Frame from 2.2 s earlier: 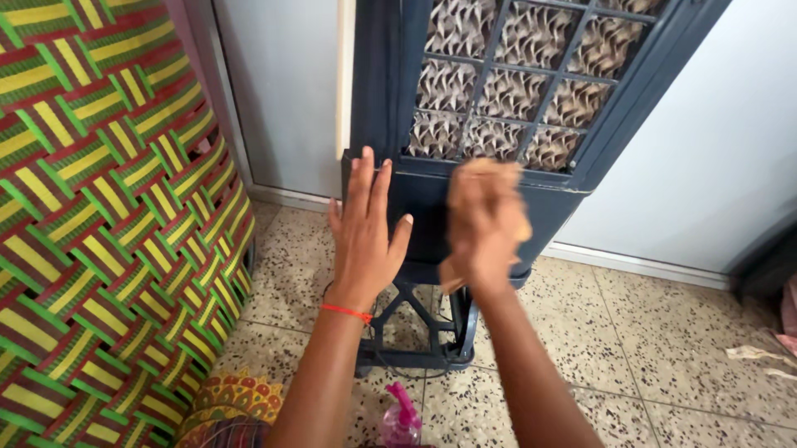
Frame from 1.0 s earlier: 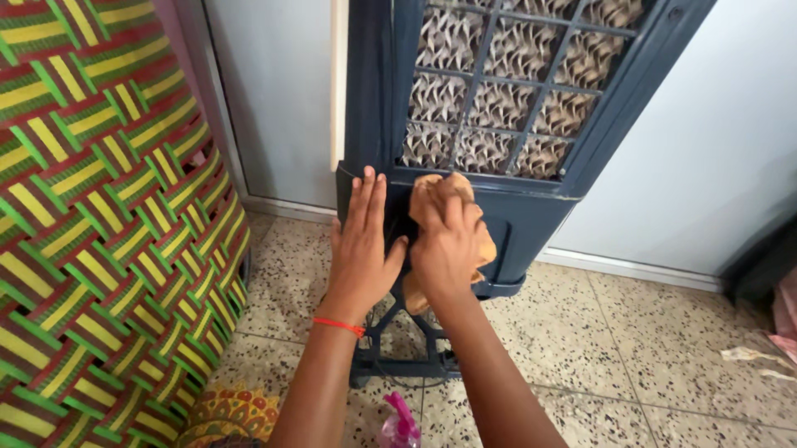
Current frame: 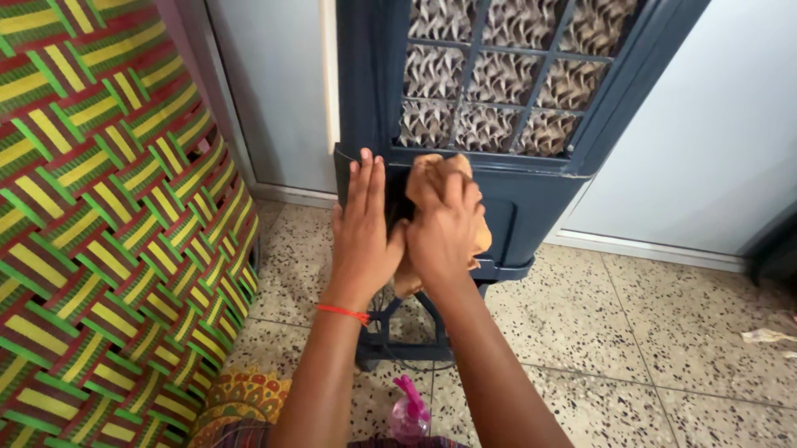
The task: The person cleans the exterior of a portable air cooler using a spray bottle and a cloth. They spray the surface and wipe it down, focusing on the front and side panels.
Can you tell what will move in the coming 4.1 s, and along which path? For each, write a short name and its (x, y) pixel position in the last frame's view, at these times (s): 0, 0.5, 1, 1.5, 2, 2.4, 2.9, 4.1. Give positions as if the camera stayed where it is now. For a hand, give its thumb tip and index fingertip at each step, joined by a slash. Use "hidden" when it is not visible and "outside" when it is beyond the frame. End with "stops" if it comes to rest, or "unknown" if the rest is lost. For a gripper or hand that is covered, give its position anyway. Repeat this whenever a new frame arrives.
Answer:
orange-brown cleaning cloth: (446, 215) (500, 223) (499, 219) (477, 218) (537, 228) (446, 224) (548, 229) (472, 229)
left hand: (400, 224)/(374, 160) (403, 232)/(375, 164) (407, 225)/(376, 160) (403, 225)/(379, 160) (406, 224)/(380, 159) (400, 226)/(377, 160) (404, 226)/(377, 159) (483, 234)/(427, 142)
right hand: (415, 219)/(419, 172) (492, 219)/(477, 186) (491, 216)/(486, 192) (465, 211)/(452, 182) (534, 207)/(537, 181) (429, 213)/(417, 180) (553, 188)/(552, 180) (497, 188)/(488, 156)

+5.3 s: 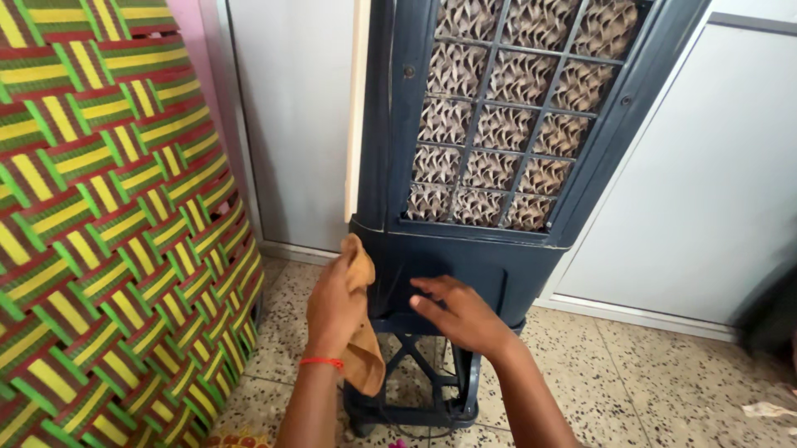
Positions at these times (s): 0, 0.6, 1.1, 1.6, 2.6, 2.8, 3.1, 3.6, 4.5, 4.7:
orange-brown cleaning cloth: (359, 311) (489, 239) (463, 226) (481, 236) (670, 104) (681, 14) outside outside outside outside
left hand: (358, 283)/(347, 241) (433, 276)/(406, 223) (412, 281)/(404, 226) (410, 284)/(413, 218) (515, 40)/outside outside outside outside outside outside
right hand: (413, 299)/(413, 278) (491, 256)/(522, 219) (453, 264)/(441, 223) (486, 266)/(467, 233) (699, 129)/(707, 69) (711, 12)/outside outside outside outside outside

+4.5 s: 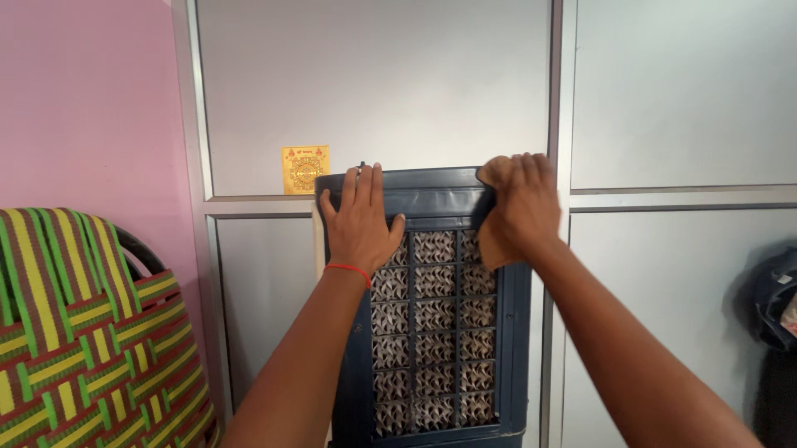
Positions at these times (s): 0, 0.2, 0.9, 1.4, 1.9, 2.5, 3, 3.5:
orange-brown cleaning cloth: (501, 212) (463, 223) (526, 247) (430, 254) (478, 267) (335, 231) (313, 245) (301, 250)
left hand: (400, 216)/(374, 167) (394, 216)/(373, 168) (385, 218)/(372, 169) (381, 218)/(374, 170) (403, 223)/(382, 174) (340, 222)/(347, 169) (327, 247)/(350, 186) (315, 258)/(337, 197)
right hand: (496, 182)/(514, 155) (440, 203)/(454, 177) (505, 217)/(496, 183) (408, 218)/(398, 203) (462, 225)/(468, 223) (419, 211)/(430, 168) stops

